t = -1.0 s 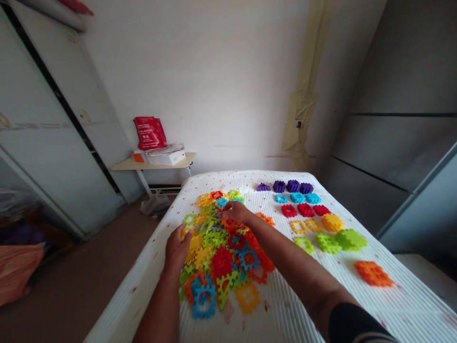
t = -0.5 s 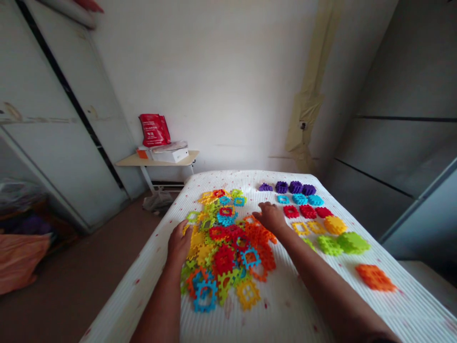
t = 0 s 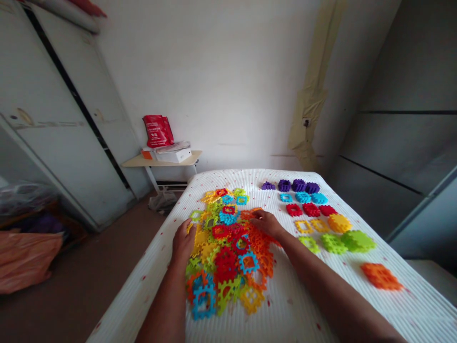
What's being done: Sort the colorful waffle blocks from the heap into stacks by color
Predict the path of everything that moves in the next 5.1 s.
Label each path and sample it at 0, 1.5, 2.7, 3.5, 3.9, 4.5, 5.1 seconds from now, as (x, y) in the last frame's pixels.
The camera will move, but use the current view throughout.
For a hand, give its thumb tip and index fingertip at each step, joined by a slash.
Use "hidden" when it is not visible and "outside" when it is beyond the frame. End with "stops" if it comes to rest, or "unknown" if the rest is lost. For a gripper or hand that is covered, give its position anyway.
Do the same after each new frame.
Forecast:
red waffle block: (236, 231) (236, 231) (233, 219) (272, 202) hidden hidden hidden
right hand: (252, 220)/(252, 216) (262, 230)/(251, 221) (235, 240)/(223, 223) (274, 213)/(263, 197) (321, 211)/(307, 201) (318, 214)/(303, 201) (313, 216)/(307, 204)

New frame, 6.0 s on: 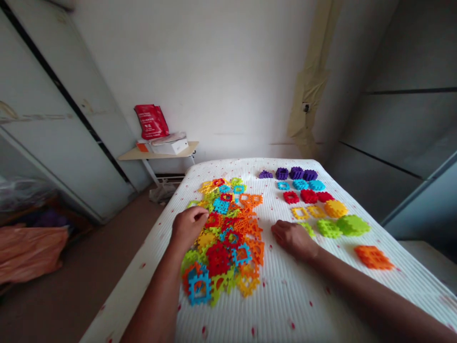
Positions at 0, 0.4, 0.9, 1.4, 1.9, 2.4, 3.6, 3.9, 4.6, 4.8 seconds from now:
red waffle frame block: (213, 220) (213, 220) (209, 216) (229, 208) (233, 214) (237, 216) (288, 193) (289, 194) stops
left hand: (206, 214)/(208, 214) (206, 220)/(201, 218) (205, 217)/(202, 225) (224, 208)/(223, 203) (227, 213)/(220, 197) (227, 214)/(220, 198) (216, 208)/(212, 202) (215, 206)/(215, 200) (227, 198)/(229, 199) (224, 195)/(226, 196)
right hand: (275, 233)/(277, 238) (274, 232)/(276, 238) (273, 232)/(275, 237) (273, 232)/(274, 237) (245, 227)/(238, 212) (245, 223)/(238, 208) (293, 201)/(286, 192) (285, 206)/(274, 198) (269, 237)/(267, 237) (269, 237)/(266, 237)

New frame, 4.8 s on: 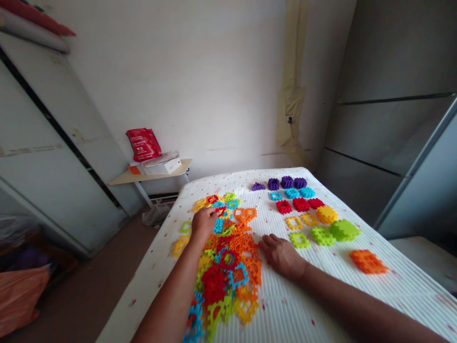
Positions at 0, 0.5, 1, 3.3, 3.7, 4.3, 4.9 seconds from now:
red waffle frame block: (219, 212) (225, 227) (226, 227) (283, 204) stops
left hand: (217, 213)/(220, 214) (222, 231)/(220, 229) (222, 232)/(219, 234) (211, 213)/(214, 211) (217, 199)/(212, 196) (218, 202)/(213, 200) (216, 200)/(217, 203)
right hand: (265, 252)/(263, 253) (260, 236)/(253, 235) (227, 241)/(228, 218) (270, 236)/(264, 234) (264, 251)/(265, 254) stops

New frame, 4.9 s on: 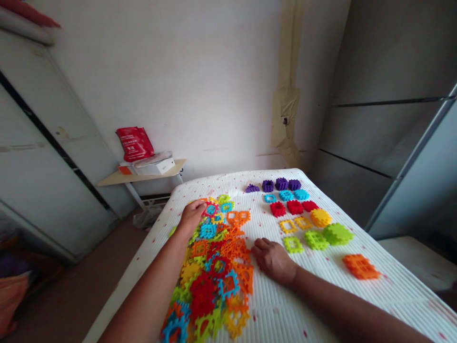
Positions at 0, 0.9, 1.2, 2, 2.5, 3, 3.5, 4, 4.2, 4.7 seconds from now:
red waffle frame block: (210, 209) (223, 237) (224, 248) (230, 248) (275, 205) stops
red waffle frame block: (220, 266) (220, 266) hidden hidden hidden hidden hidden hidden (219, 265) (222, 250)
left hand: (208, 204)/(209, 207) (219, 244)/(218, 231) (222, 245)/(216, 230) (227, 247)/(219, 228) (225, 245)/(220, 229) (226, 245)/(221, 231) (224, 245)/(220, 232) (218, 255)/(221, 254) (217, 262)/(222, 257) (220, 249)/(217, 251)
right hand: (257, 256)/(257, 259) (257, 255)/(257, 257) (258, 254)/(257, 257) (233, 264)/(227, 243) (278, 209)/(270, 199) (281, 212)/(274, 202) (281, 212)/(272, 201) (265, 259)/(266, 263) stops

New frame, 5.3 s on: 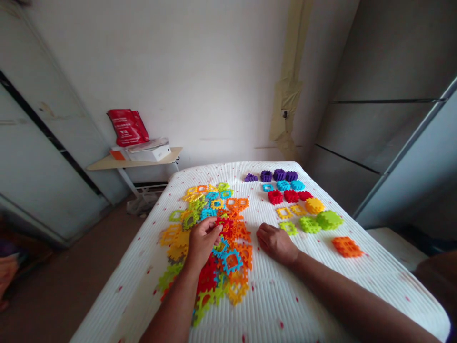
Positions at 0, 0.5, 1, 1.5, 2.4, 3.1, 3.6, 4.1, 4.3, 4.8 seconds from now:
red waffle frame block: (224, 226) (226, 227) (225, 220) (227, 223) (249, 231) (274, 193) stops
red waffle block: (207, 273) (207, 273) (207, 273) (207, 273) (207, 273) (207, 273) (207, 273) (207, 273) (207, 273) (218, 262)
left hand: (224, 227)/(219, 221) (221, 223)/(219, 225) (221, 224)/(219, 221) (221, 229)/(221, 228) (228, 234)/(235, 231) (213, 224)/(214, 221) (200, 216)/(199, 214) (203, 270)/(207, 259) (213, 298)/(220, 265) (232, 274)/(230, 242)
right hand: (261, 236)/(262, 242) (261, 236)/(261, 242) (261, 236)/(261, 241) (261, 235)/(260, 240) (253, 242)/(245, 224) (280, 200)/(271, 190) (280, 199)/(269, 188) unknown

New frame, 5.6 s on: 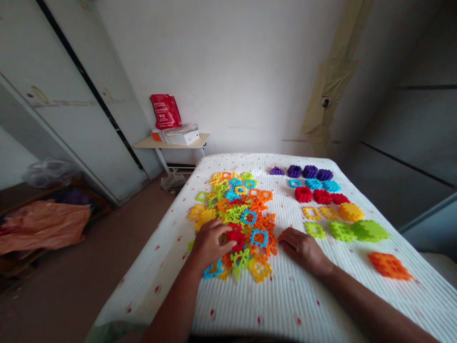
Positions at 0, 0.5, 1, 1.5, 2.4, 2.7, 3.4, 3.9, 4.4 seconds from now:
red waffle block: (235, 237) (239, 234) (238, 235) (237, 235) (244, 232) (259, 216) (286, 215) (325, 189) hidden
left hand: (231, 239)/(231, 231) (234, 245)/(231, 237) (234, 242)/(232, 238) (235, 246)/(225, 245) (231, 228)/(230, 223) (252, 212)/(245, 198) (260, 211)/(250, 194) (237, 201)/(232, 195) (244, 210)/(245, 207)
right hand: (284, 241)/(279, 244) (284, 241)/(282, 246) (285, 241)/(281, 246) (283, 241)/(279, 244) (286, 239)/(282, 243) (283, 224)/(280, 214) (284, 223)/(276, 206) (325, 198)/(319, 187) unknown

